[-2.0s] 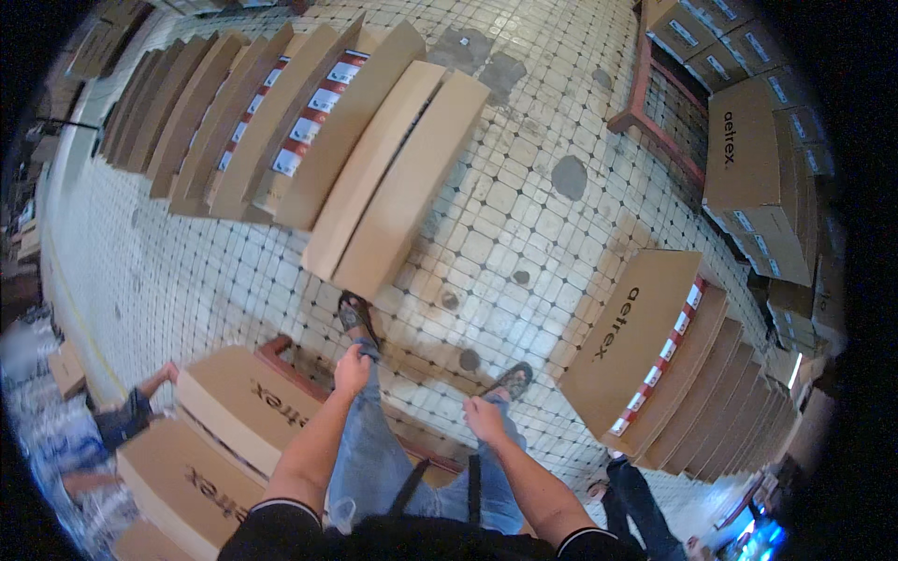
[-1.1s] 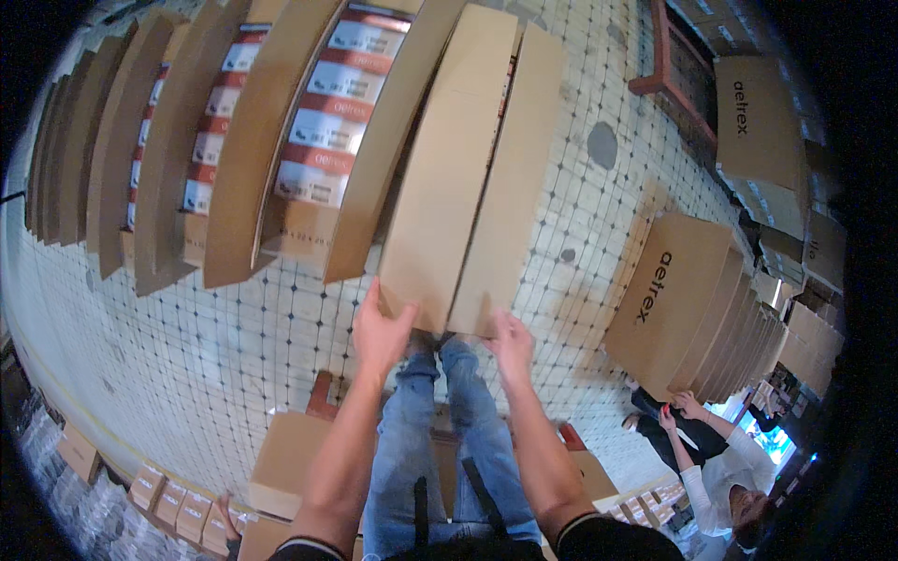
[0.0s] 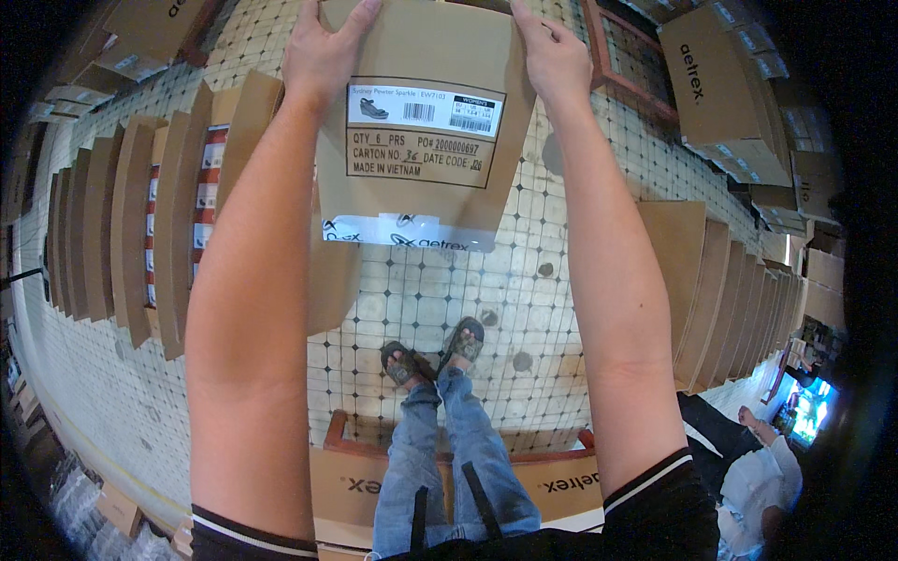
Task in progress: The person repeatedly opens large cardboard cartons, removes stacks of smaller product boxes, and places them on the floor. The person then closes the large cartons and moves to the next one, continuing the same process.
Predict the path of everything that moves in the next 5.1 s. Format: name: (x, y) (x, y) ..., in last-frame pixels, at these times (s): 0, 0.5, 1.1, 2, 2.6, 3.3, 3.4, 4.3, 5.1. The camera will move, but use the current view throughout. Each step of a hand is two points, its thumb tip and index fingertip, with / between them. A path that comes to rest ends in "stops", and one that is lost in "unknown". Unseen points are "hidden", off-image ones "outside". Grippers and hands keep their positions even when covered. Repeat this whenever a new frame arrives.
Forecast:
aetrex cardboard carton of shoe boxes: (421, 126) (457, 159) (454, 241) (459, 237) (448, 246) (449, 280) (452, 278) (449, 271) (450, 253)
left hand: (377, 2)/outside (407, 68)/(353, 52) (440, 346)/(416, 325) (452, 316)/(420, 286) (404, 323)/(399, 311) (401, 319)/(396, 308) (402, 319)/(397, 308) (399, 323)/(392, 310) (412, 338)/(399, 319)
right hand: (520, 9)/(523, 21) (546, 55)/(545, 51) (473, 354)/(497, 326) (515, 339)/(516, 316) (493, 343)/(499, 319) (461, 434)/(462, 408) (461, 436)/(462, 410) (464, 417)/(465, 403) (471, 137)/(451, 150)

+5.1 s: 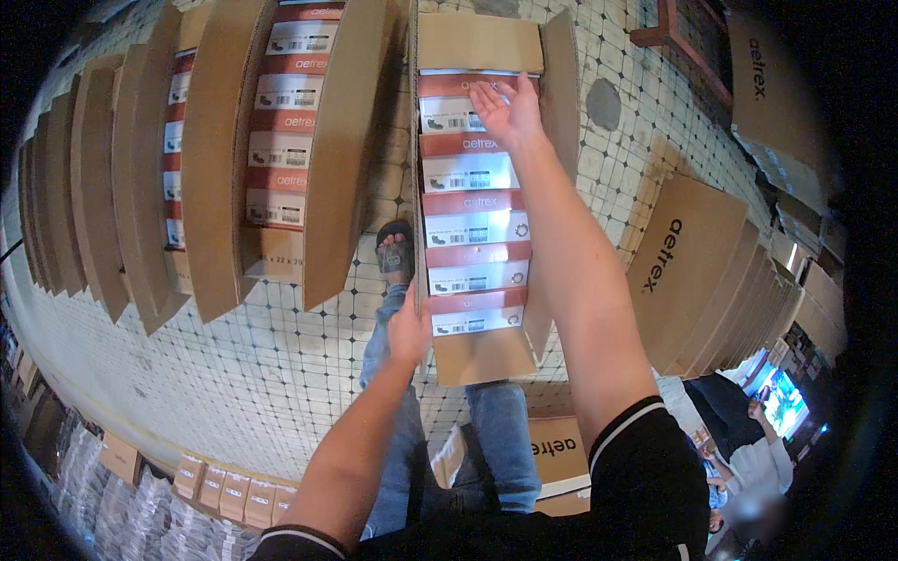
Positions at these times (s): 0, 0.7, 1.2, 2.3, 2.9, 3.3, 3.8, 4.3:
aetrex cardboard carton of shoe boxes: (477, 203) (489, 193) (479, 194) (466, 190) (467, 188) (450, 184) (582, 222) (621, 251)
left hand: (427, 303)/(413, 278) (430, 313)/(417, 283) (429, 305)/(414, 280) (421, 300)/(411, 278) (422, 301)/(410, 278) (417, 297)/(408, 276) (547, 322)/(541, 320) (435, 430)/(438, 414)
right hand: (526, 74)/(495, 83) outside/(501, 2) (542, 276)/(546, 279) (542, 272)/(543, 279) (540, 272)/(542, 275) (534, 243)/(541, 250) (671, 294)/(666, 290) (529, 409)/(525, 415)

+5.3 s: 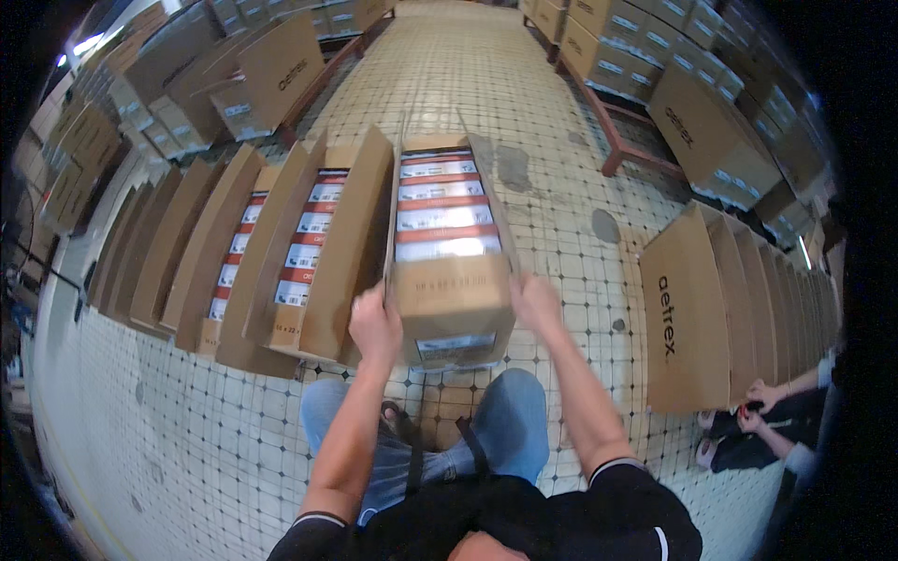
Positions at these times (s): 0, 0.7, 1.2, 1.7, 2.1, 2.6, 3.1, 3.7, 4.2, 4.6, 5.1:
aetrex cardboard carton of shoe boxes: (446, 238) (446, 208) (450, 217) (487, 273) (486, 272) (490, 304) (489, 298) (489, 298) (489, 298) (489, 296) (488, 290)
left hand: (389, 289)/(382, 278) (393, 84)/(383, 92) (388, 98)/(380, 105) (459, 301)/(419, 278) (471, 288)/(436, 256) (455, 290)/(428, 255) (456, 290)/(428, 258) (458, 289)/(428, 257) (464, 289)/(432, 254) (458, 278)/(433, 242) (452, 261)/(430, 232)
right hand: (504, 278)/(514, 281) (516, 94)/(523, 106) (513, 102)/(520, 115) (547, 364)/(562, 349) (501, 375)/(513, 358) (534, 402)/(542, 405) (536, 406)/(542, 407) (536, 402)/(542, 404) (536, 399)/(542, 401) (536, 394)/(541, 396) (536, 348)/(538, 346)

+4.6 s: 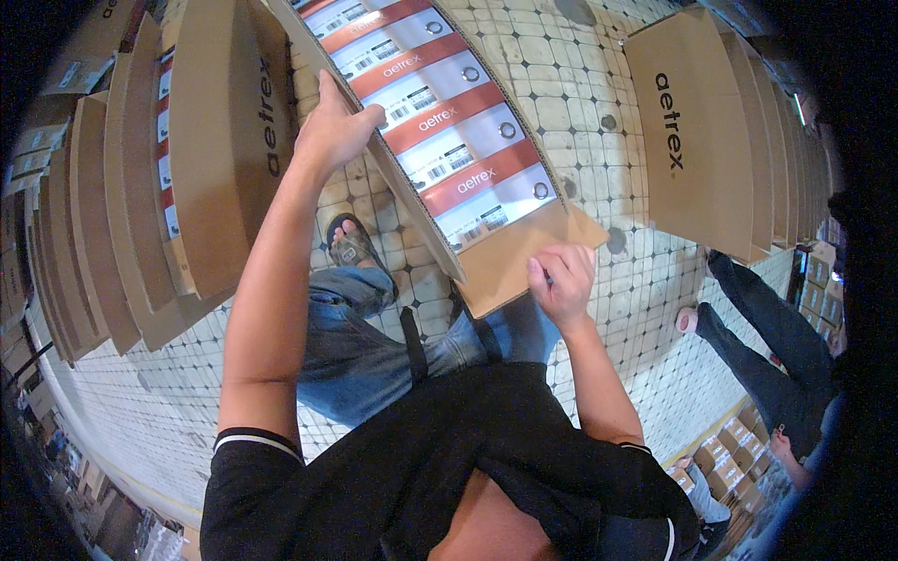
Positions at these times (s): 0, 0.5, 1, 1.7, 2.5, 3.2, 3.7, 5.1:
aetrex cardboard carton of shoe boxes: (432, 119) (428, 111) (417, 98) (390, 75) (346, 27) (386, 52) (697, 21) (531, 44)
aetrex cardboard carton of shoe boxes: (213, 147) (213, 147) (213, 147) (213, 147) (213, 147) (213, 147) (213, 147) (211, 101)
left hand: (376, 110)/(325, 70) (360, 88)/(319, 58) (338, 74)/(300, 48) (342, 71)/(290, 44) (337, 73)/(295, 53) (341, 96)/(330, 98) (659, 135)/(647, 141) (125, 256)/(124, 252)
right hand: (529, 260)/(537, 263) (523, 210)/(527, 205) outside outside outside (477, 39)/(496, 51) (728, 124)/(726, 131) (216, 180)/(252, 197)

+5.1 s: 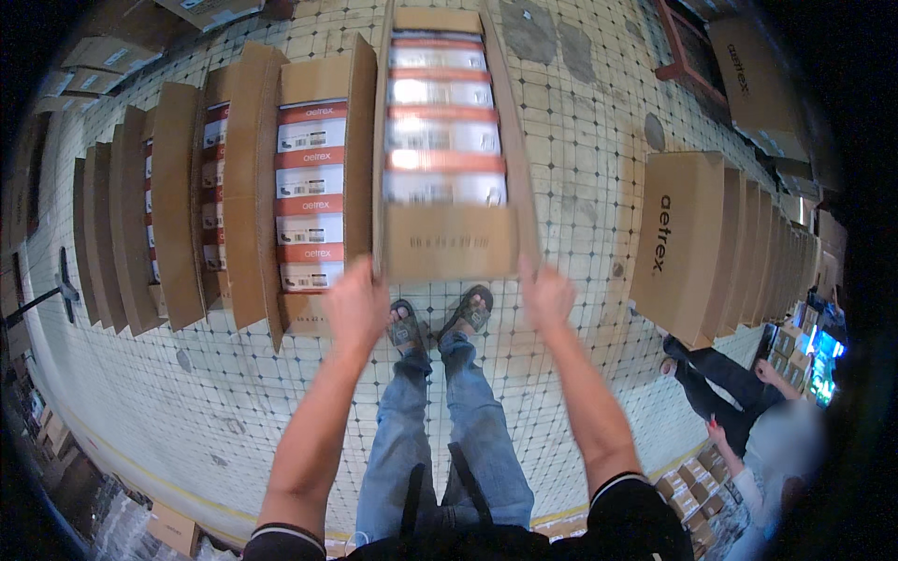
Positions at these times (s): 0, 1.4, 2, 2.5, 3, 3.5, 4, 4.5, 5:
aetrex cardboard carton of shoe boxes: (446, 147) (458, 105) (461, 190) (457, 208) (456, 211) (458, 203) (457, 203) (455, 198) (451, 188)
left hand: (377, 273)/(370, 267) outside (442, 292)/(416, 268) (415, 261)/(408, 238) (414, 263)/(408, 240) (417, 265)/(407, 242) (417, 269)/(408, 246) (416, 272)/(407, 248) (435, 264)/(407, 234)
right hand: (522, 256)/(532, 271) outside/(572, 14) (460, 331)/(463, 325) (485, 322)/(487, 315) (513, 299)/(518, 287) (527, 271)/(528, 242) (519, 265)/(526, 247) (515, 269)/(523, 246) (519, 275)/(525, 257)

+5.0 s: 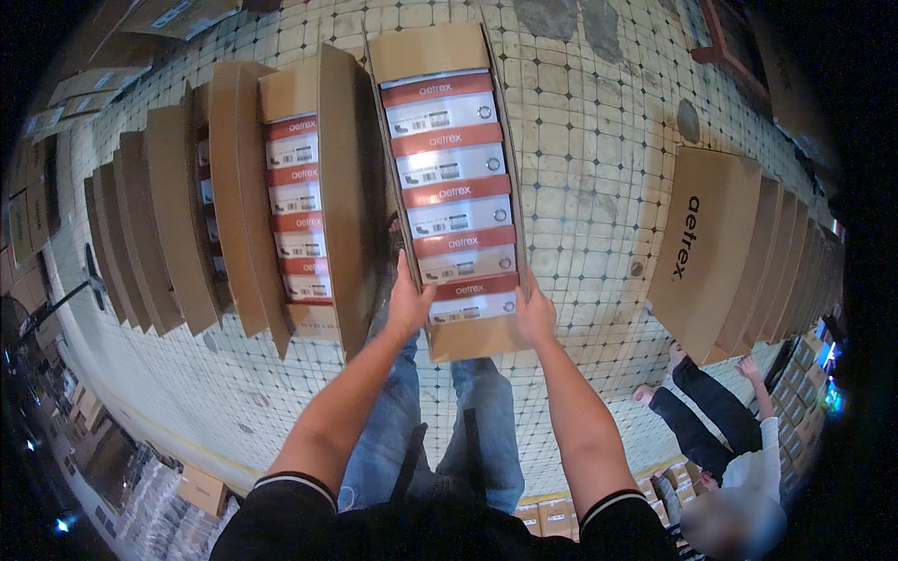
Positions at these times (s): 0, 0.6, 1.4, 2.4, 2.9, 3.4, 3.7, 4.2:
aetrex cardboard carton of shoe boxes: (452, 196) (450, 192) (444, 179) (666, 259) stops
aetrex cardboard carton of shoe boxes: (306, 208) (306, 208) (306, 208) (306, 208) (325, 216) (311, 199) (355, 137) (344, 133)
left hand: (430, 281)/(402, 250) (399, 72)/(410, 75) (411, 226)/(395, 219) (634, 429)/(640, 417) (308, 356)/(296, 340) (236, 322)/(228, 303) (113, 142)/(125, 122) (109, 128)/(121, 109)
right hand: (518, 290)/(528, 269) (514, 268)/(527, 251) (515, 269)/(525, 254) (663, 372)/(665, 372) (372, 366)/(391, 346) (352, 321)/(390, 333) (224, 32)/(292, 24) (225, 11)/(291, 5)

